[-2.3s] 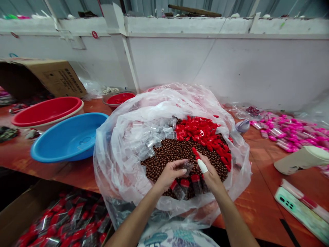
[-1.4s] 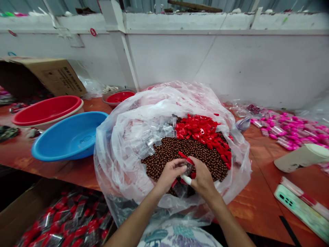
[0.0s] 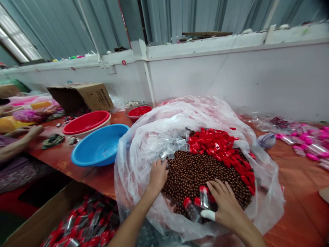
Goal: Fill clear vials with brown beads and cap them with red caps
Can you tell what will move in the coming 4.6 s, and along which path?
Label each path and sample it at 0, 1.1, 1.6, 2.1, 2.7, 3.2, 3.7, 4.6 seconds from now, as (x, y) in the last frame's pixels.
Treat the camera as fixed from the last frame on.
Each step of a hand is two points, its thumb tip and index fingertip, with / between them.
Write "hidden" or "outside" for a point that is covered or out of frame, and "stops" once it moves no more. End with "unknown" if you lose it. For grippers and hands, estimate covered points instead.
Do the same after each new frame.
clear bead vial: (163, 158) (184, 173) (196, 166) (199, 167) (192, 173) (205, 169) (200, 168) (197, 175)
red cap: hidden (216, 169) (221, 175) (215, 171) (215, 170) (226, 173) (220, 171) (211, 173)
left hand: (167, 169)/(169, 160) (185, 172)/(186, 170) (198, 166)/(197, 162) (199, 169)/(198, 161) (194, 178)/(195, 171) (204, 172)/(205, 166) (199, 171)/(200, 164) (196, 178)/(196, 170)
right hand: (205, 208)/(205, 184) (221, 175)/(216, 164) (224, 181)/(224, 170) (219, 177)/(216, 168) (216, 174)/(215, 166) (228, 179)/(226, 170) (222, 177)/(219, 170) (213, 176)/(210, 170)

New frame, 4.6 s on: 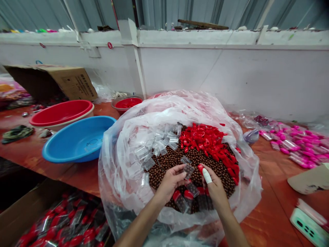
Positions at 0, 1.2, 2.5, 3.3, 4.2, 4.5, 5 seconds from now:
clear bead vial: (188, 171) (192, 178) (189, 178) (190, 178) (188, 185) (184, 183) (187, 187)
red cap: (201, 168) (197, 168) (198, 168) (193, 170) (189, 176) (189, 173) (189, 177)
left hand: (187, 174)/(187, 166) (189, 176)/(192, 170) (185, 177)/(188, 171) (187, 177)/(190, 171) (185, 169)/(193, 177) (183, 167)/(193, 168) (183, 167)/(195, 179)
right hand: (204, 171)/(200, 165) (202, 174)/(198, 166) (202, 175)/(198, 165) (203, 182)/(194, 168) (189, 189)/(187, 172) (194, 189)/(197, 173) (186, 195)/(189, 172)

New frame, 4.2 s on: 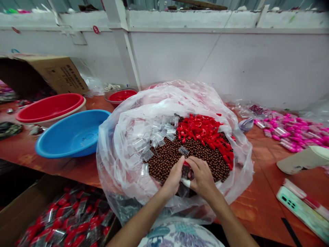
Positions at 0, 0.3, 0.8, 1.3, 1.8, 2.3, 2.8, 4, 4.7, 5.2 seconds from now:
clear bead vial: (185, 172) (182, 170) (185, 173) (183, 177) (206, 166) stops
clear bead vial: (184, 151) (184, 151) (184, 151) (184, 151) (184, 149) (188, 151) (190, 148) (185, 158) (187, 160) (181, 171)
red cap: (186, 163) (186, 160) (186, 164) (185, 168) (209, 163) stops
red cap: hidden hidden hidden hidden hidden (208, 140) (212, 141) (186, 149) (185, 152) (181, 158)
left hand: (183, 157)/(190, 164) (180, 155)/(190, 156) (181, 156)/(192, 166) (183, 160)/(188, 168) (183, 154)/(186, 146) (189, 154)/(188, 150) (191, 152)/(190, 148) (187, 163)/(188, 155) (188, 163)/(188, 157) (179, 152)/(189, 158)
right hand: (187, 175)/(185, 160) (191, 175)/(194, 160) (184, 180)/(186, 160) (184, 181)/(184, 163) (207, 164)/(205, 153) (209, 143)/(206, 137) (213, 143)/(211, 139) (192, 156)/(189, 147) (187, 168)/(189, 149) (185, 175)/(180, 159)

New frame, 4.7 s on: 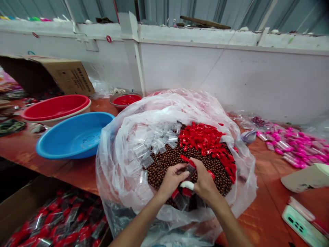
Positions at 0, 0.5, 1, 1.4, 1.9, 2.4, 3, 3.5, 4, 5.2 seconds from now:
clear bead vial: (190, 186) (190, 186) (190, 186) (190, 186) (190, 186) (190, 186) (189, 184) (189, 182) (180, 179) hidden
clear bead vial: (209, 179) (209, 179) (209, 179) (209, 179) (209, 179) (209, 179) (208, 179) (205, 181) (187, 185) hidden
clear bead vial: (189, 170) (183, 182) (184, 184) (183, 183) (186, 184) (172, 186) hidden hidden hidden hidden
red cap: (185, 180) (185, 180) (185, 180) (185, 180) (185, 180) (185, 180) (184, 177) (184, 175) (178, 180) hidden
red cap: (211, 175) (211, 175) (211, 175) (211, 175) (211, 175) (211, 175) (210, 174) (208, 182) (196, 185) hidden
red cap: (188, 161) (184, 168) (185, 172) (185, 172) (186, 174) (174, 176) hidden hidden hidden hidden
red-capped filled vial: (200, 196) (200, 196) (200, 196) (200, 196) (200, 196) (200, 196) (203, 189) hidden hidden hidden
left hand: (190, 174)/(191, 167) (182, 161)/(191, 168) (184, 164)/(192, 164) (184, 166)/(191, 169) (184, 168)/(189, 167) (176, 172)/(180, 171) (193, 203)/(191, 177) (190, 194)/(193, 179) (184, 188)/(185, 170) (113, 176)/(118, 170)
right hand: (189, 179)/(191, 159) (187, 186)/(183, 169) (184, 190)/(188, 163) (186, 189)/(189, 162) (187, 188)/(186, 169) (216, 188)/(213, 181) (207, 197)/(208, 177) (207, 188)/(203, 174) (190, 191)/(194, 180) (149, 199)/(142, 196)

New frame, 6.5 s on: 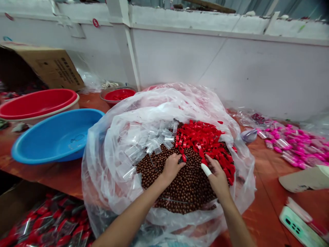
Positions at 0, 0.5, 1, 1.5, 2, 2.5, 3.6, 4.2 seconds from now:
clear bead vial: (179, 159) (188, 157) (186, 178) (184, 184) (181, 186) (181, 187) (180, 200) (177, 199)
red cap: (205, 162) (208, 172) (194, 165) (187, 173) (182, 176) (182, 177) (182, 188) (179, 188)
left hand: (185, 164)/(184, 159) (190, 162)/(185, 151) (190, 187)/(189, 174) (190, 194)/(188, 181) (189, 194)/(185, 183) (190, 195)/(187, 184) (178, 175)/(191, 187) (179, 179)/(183, 195)
right hand: (204, 166)/(205, 155) (207, 182)/(206, 174) (199, 177)/(197, 167) (198, 189)/(192, 179) (194, 194)/(189, 178) (197, 193)/(190, 182) (182, 207)/(189, 183) (180, 207)/(181, 183)

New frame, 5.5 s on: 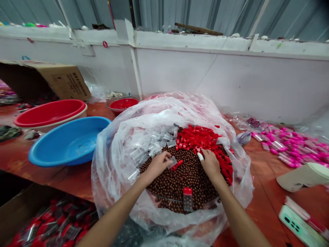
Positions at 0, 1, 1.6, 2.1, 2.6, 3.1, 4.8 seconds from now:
clear bead vial: (172, 162) (190, 169) (185, 177) (186, 184) (184, 189) (181, 190) (198, 198)
red cap: (198, 151) (211, 175) (200, 174) (190, 177) (186, 179) (187, 180) (199, 188)
left hand: (171, 162)/(173, 159) (190, 169)/(191, 165) (185, 180)/(185, 172) (187, 187)/(188, 178) (183, 175)/(190, 183) (181, 174)/(188, 174) (171, 152)/(174, 145)
right hand: (202, 156)/(199, 150) (213, 180)/(213, 169) (201, 182)/(200, 170) (196, 185)/(190, 175) (186, 195)/(187, 177) (195, 192)/(193, 183) (203, 178)/(195, 170)

